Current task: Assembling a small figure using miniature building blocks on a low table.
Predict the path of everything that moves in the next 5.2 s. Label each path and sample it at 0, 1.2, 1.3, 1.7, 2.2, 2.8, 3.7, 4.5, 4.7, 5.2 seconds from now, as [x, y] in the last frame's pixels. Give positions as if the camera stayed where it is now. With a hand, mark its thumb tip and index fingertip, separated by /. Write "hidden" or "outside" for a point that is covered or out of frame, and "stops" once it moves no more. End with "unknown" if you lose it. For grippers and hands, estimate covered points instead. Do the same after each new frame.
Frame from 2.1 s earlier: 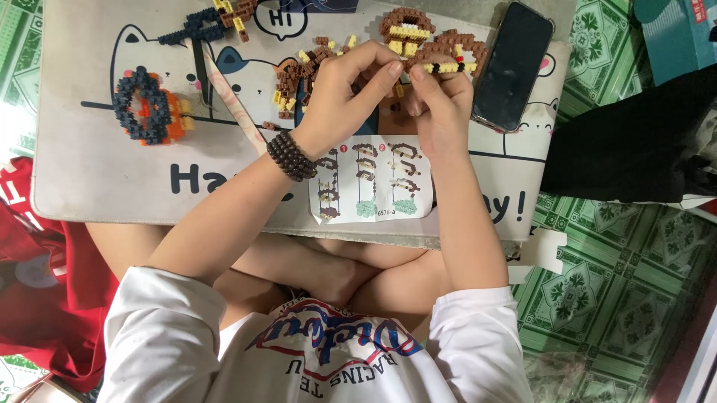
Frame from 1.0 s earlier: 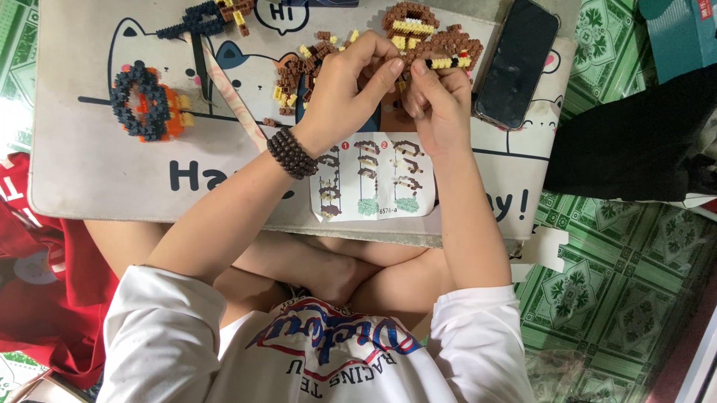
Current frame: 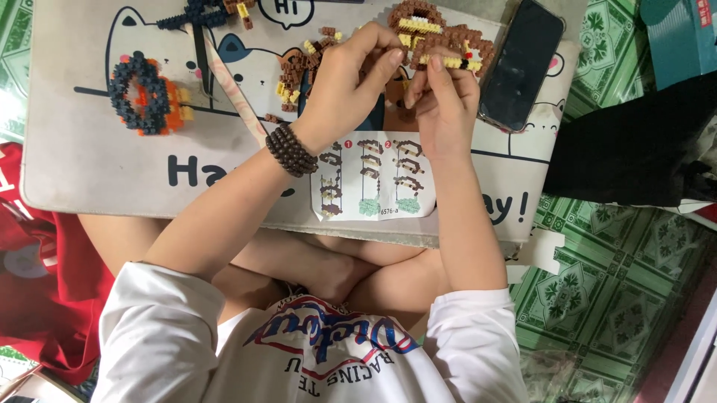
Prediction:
brown and yellow block ring with black dots: [457, 50] [478, 53] [479, 56] [465, 54] [450, 52] [449, 52] [448, 53] [450, 52] [447, 53] [384, 11]
left hand: [399, 51]/[395, 59] [409, 78]/[405, 69] [402, 59]/[398, 61] [402, 65]/[405, 58] [399, 54]/[403, 53] [399, 51]/[402, 56] [397, 51]/[398, 60] [404, 56]/[401, 65] [407, 59]/[399, 67] [355, 17]/[360, 27]
right hand: [433, 61]/[422, 78] [449, 58]/[441, 57] [448, 58]/[456, 41] [432, 60]/[432, 51] [422, 64]/[422, 53] [419, 64]/[419, 54] [420, 66]/[423, 69] [426, 66]/[422, 57] [419, 71]/[426, 87] [529, 63]/[494, 51]

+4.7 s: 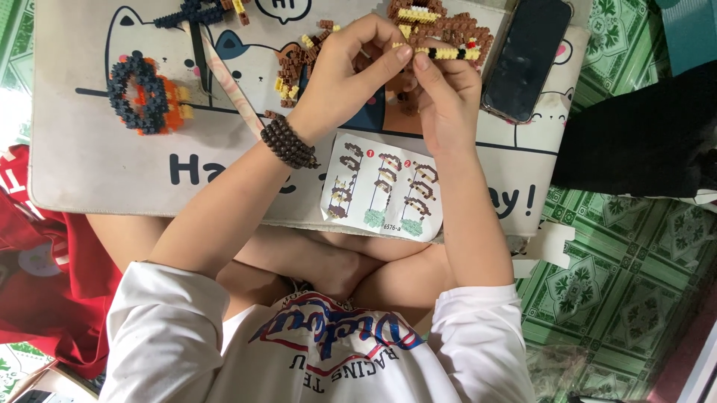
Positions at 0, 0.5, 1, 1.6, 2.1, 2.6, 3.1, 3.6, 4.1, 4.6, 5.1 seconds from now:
brown and yellow block ring with black dots: [448, 41] outside [444, 22] [473, 39] [492, 32] [449, 36] [453, 63] [447, 46] [449, 43] [434, 43] [432, 46]
brown and yellow block section: [234, 6] [234, 6] [234, 6] [234, 6] outside outside [404, 65] [401, 44] [407, 50] [409, 53] [412, 55]
left hand: [407, 48]/[399, 58] [351, 6]/[357, 16] [386, 46]/[390, 59] [416, 64]/[412, 70] outside outside [370, 55]/[410, 23] [374, 35]/[403, 18] [386, 44]/[408, 35] [411, 78]/[403, 54] [409, 78]/[390, 69]
right hand: [420, 61]/[428, 77] [535, 50]/[498, 38] [472, 46]/[469, 23] [447, 54]/[442, 66] [471, 42]/[476, 82] [419, 52]/[430, 69] [424, 79]/[428, 57] [428, 69]/[444, 17] [433, 65]/[445, 15] [417, 63]/[433, 33] [417, 69]/[429, 39]

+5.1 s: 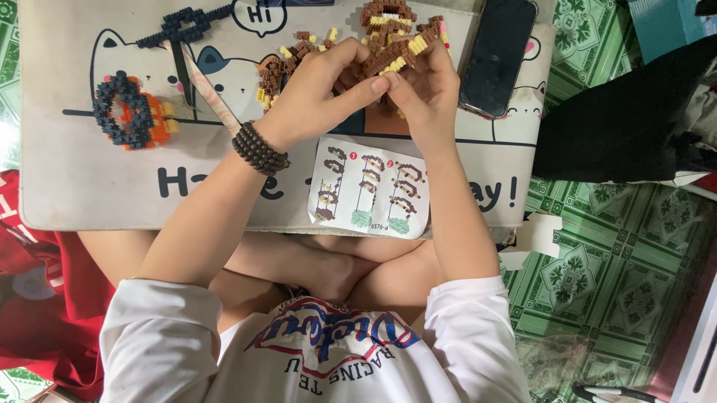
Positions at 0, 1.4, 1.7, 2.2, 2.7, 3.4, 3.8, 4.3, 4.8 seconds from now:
brown and yellow block section: [384, 60] [386, 50] [388, 53] [393, 55] [391, 51] [393, 47] [395, 42] stops
left hand: [383, 82]/[366, 75] [376, 75]/[375, 81] [378, 78]/[363, 94] [374, 73]/[369, 83] [373, 72]/[380, 23] [384, 69]/[383, 46] [376, 60]/[378, 37] [379, 63]/[379, 44] [377, 62]/[375, 40]
right hand: [391, 74]/[401, 45] [401, 60]/[406, 33] [402, 62]/[406, 42] [403, 64]/[404, 43] [405, 63]/[411, 24] [417, 60]/[426, 33] [414, 59]/[423, 33] [413, 59]/[423, 40] [413, 60]/[424, 41]

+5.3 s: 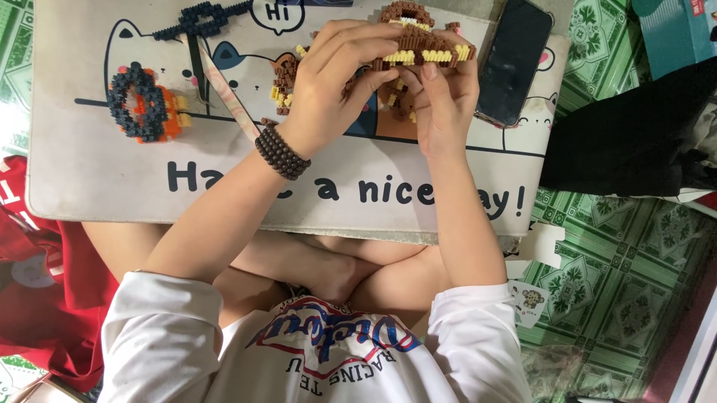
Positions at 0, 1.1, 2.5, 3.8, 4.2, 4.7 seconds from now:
brown and yellow block ring with black dots: [428, 52] [421, 58] [421, 59] [415, 42] [423, 53] [447, 69]
brown and yellow block section: [412, 48] [408, 55] [408, 59] [403, 44] [411, 56] [437, 73]
left hand: [395, 64]/[395, 50] [392, 64]/[388, 49] [394, 70]/[384, 67] [386, 67]/[371, 52] [399, 78]/[383, 65] [426, 97]/[413, 74]
right hand: [428, 66]/[437, 38] [424, 73]/[429, 40] [425, 72]/[437, 38] [425, 220]/[408, 150] [494, 342]/[481, 210] [591, 318]/[610, 337]

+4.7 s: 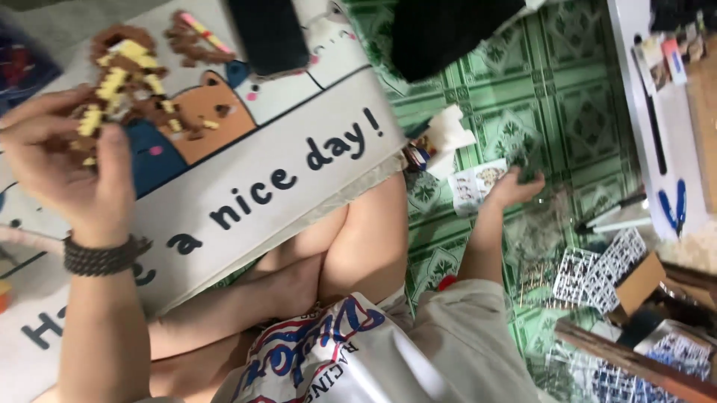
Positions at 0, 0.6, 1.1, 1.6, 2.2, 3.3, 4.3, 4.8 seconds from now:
brown and yellow block ring with black dots: [110, 90] [120, 88] outside outside [81, 89] [123, 136] [131, 156] [136, 127]
brown and yellow block section: [103, 101] [111, 98] outside outside [75, 100] [116, 133] [122, 151] [129, 129]
paper instruction sheet: [479, 186] [437, 184] [444, 205] [166, 263] [150, 240] stops
left hand: [116, 130]/[78, 120] [120, 122]/[84, 113] [4, 138]/outside outside [82, 126]/[69, 132] [105, 130]/[54, 100] [77, 136]/[28, 153] [37, 117]/[47, 95]
right hand: [516, 165]/[539, 168] [470, 169]/[467, 166] [455, 200]/[452, 187] [167, 216]/[147, 201] [101, 95]/[74, 47] [142, 123]/[120, 100] [144, 135]/[131, 128] [144, 105]/[124, 91]

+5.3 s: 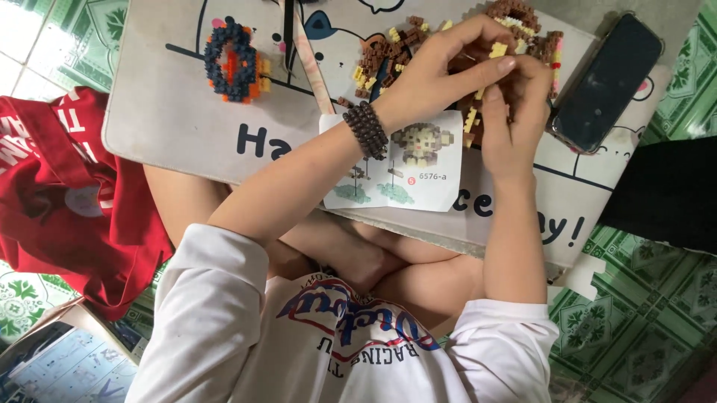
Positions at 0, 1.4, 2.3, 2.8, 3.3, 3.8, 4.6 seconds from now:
brown and yellow block ring with black dots: [484, 90] [479, 54] [485, 80] stops
brown and yellow block section: [479, 92] [472, 57] [478, 84] stops
left hand: [504, 62]/[511, 52] [504, 66]/[506, 29] [503, 88]/[514, 62] [502, 87]/[513, 63] [498, 81]/[509, 60] [495, 79]/[505, 60] [504, 84]/[512, 59]
right hand: [495, 86]/[507, 62] [491, 70]/[493, 74] [524, 81]/[526, 71] [521, 80]/[524, 73] [519, 76]/[522, 65] [513, 74]/[517, 69] [526, 75]/[531, 70]

